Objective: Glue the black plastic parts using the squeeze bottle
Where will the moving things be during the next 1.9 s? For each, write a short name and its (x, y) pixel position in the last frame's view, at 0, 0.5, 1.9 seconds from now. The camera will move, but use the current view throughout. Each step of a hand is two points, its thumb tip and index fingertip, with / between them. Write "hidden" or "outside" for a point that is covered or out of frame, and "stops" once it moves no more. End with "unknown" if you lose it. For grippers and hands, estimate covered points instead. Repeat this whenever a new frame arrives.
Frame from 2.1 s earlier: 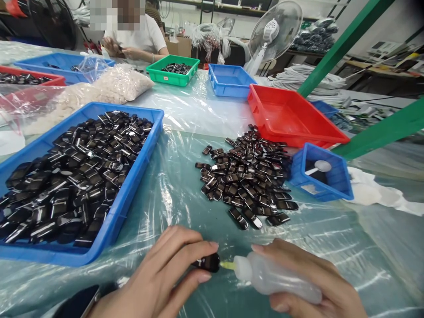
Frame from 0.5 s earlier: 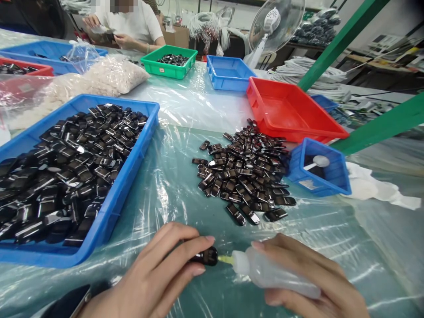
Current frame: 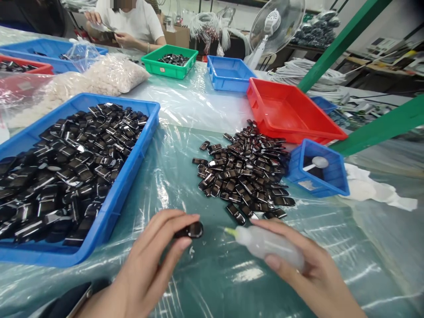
translucent squeeze bottle with yellow nozzle: (268, 246) (240, 225) (227, 221)
glossy black plastic part: (190, 231) (182, 215) (205, 279)
left hand: (186, 236)/(200, 220) (182, 217)/(188, 209) (199, 288)/(219, 266)
right hand: (258, 251)/(253, 224) (235, 229)/(238, 211) (223, 289)/(228, 279)

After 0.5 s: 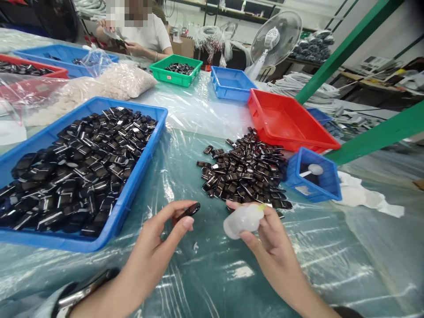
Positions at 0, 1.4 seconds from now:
translucent squeeze bottle with yellow nozzle: (243, 220) (232, 215)
glossy black plastic part: (189, 211) (212, 265)
left hand: (189, 213)/(195, 207) (206, 274)/(224, 254)
right hand: (237, 226)/(240, 209) (229, 272)/(232, 265)

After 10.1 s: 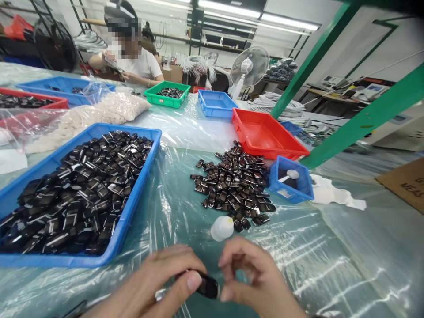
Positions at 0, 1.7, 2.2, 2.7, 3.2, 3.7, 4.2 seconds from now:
translucent squeeze bottle with yellow nozzle: (222, 228) (252, 248) (251, 250) (250, 253) (251, 256) (247, 253) (243, 250)
glossy black plastic part: hidden (189, 231) (195, 244) (197, 251) (198, 256) (197, 259) (195, 252)
left hand: (187, 262)/(195, 262) (191, 233)/(200, 224) (199, 248)/(207, 237) (204, 258)/(210, 246) (205, 261)/(210, 247) (203, 266)/(208, 251) (204, 257)/(207, 237)
right hand: (216, 291)/(225, 261) (242, 254)/(240, 232) unknown

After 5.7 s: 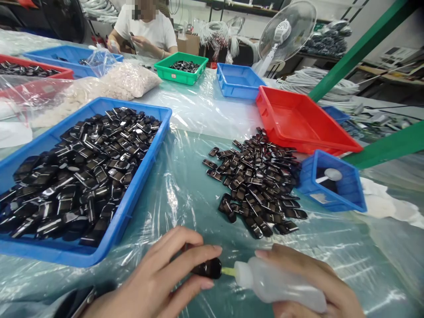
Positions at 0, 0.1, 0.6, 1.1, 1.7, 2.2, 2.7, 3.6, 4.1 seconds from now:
translucent squeeze bottle with yellow nozzle: (278, 284) (279, 284) (267, 238) (241, 239) (241, 239) (241, 239) (241, 239) (242, 228) (252, 233)
glossy black plastic part: (208, 268) (208, 268) (189, 230) (188, 239) (206, 280) (211, 297) (211, 301) hidden hidden
left hand: (208, 276)/(223, 253) (207, 276)/(222, 253) (188, 236)/(200, 217) (190, 247)/(200, 227) (200, 285)/(226, 273) (206, 304)/(228, 285) (213, 317)/(228, 292) (216, 233)/(221, 218) (206, 228)/(214, 232)
right hand: (272, 302)/(261, 257) (269, 305)/(258, 258) (254, 243)/(252, 220) (233, 269)/(232, 268) (226, 298)/(231, 293) (224, 307)/(232, 302) (224, 309)/(234, 304) (237, 236)/(244, 217) (247, 239)/(249, 220)

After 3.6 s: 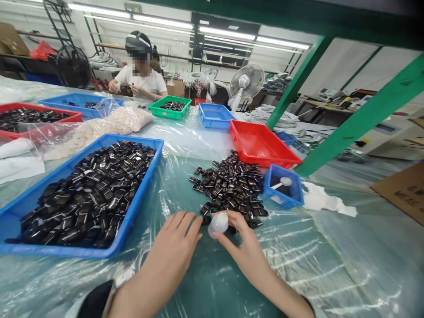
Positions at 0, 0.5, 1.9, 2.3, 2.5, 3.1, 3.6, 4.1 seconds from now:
translucent squeeze bottle with yellow nozzle: (219, 224) (226, 227) hidden (235, 257) (235, 257) (235, 257) (233, 251) (232, 246)
glossy black plastic part: hidden (193, 225) (185, 239) (188, 246) (187, 249) (189, 252) (190, 249) (191, 245)
left hand: (199, 228)/(203, 218) (192, 227)/(198, 230) (192, 244)/(196, 236) (199, 253)/(199, 244) (199, 257)/(199, 245) (197, 259)/(201, 248) (195, 252)/(200, 243) (187, 248)/(200, 232)

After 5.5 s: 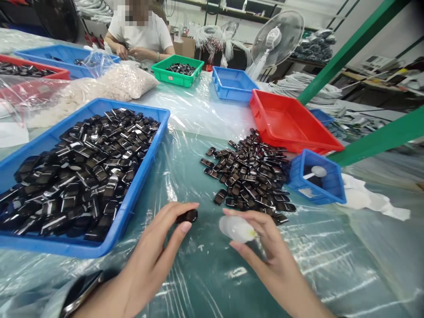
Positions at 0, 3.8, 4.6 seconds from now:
translucent squeeze bottle with yellow nozzle: (237, 229) (239, 219) (239, 219)
left hand: (187, 220)/(199, 205) (249, 313)/(266, 304) (212, 219)/(224, 208)

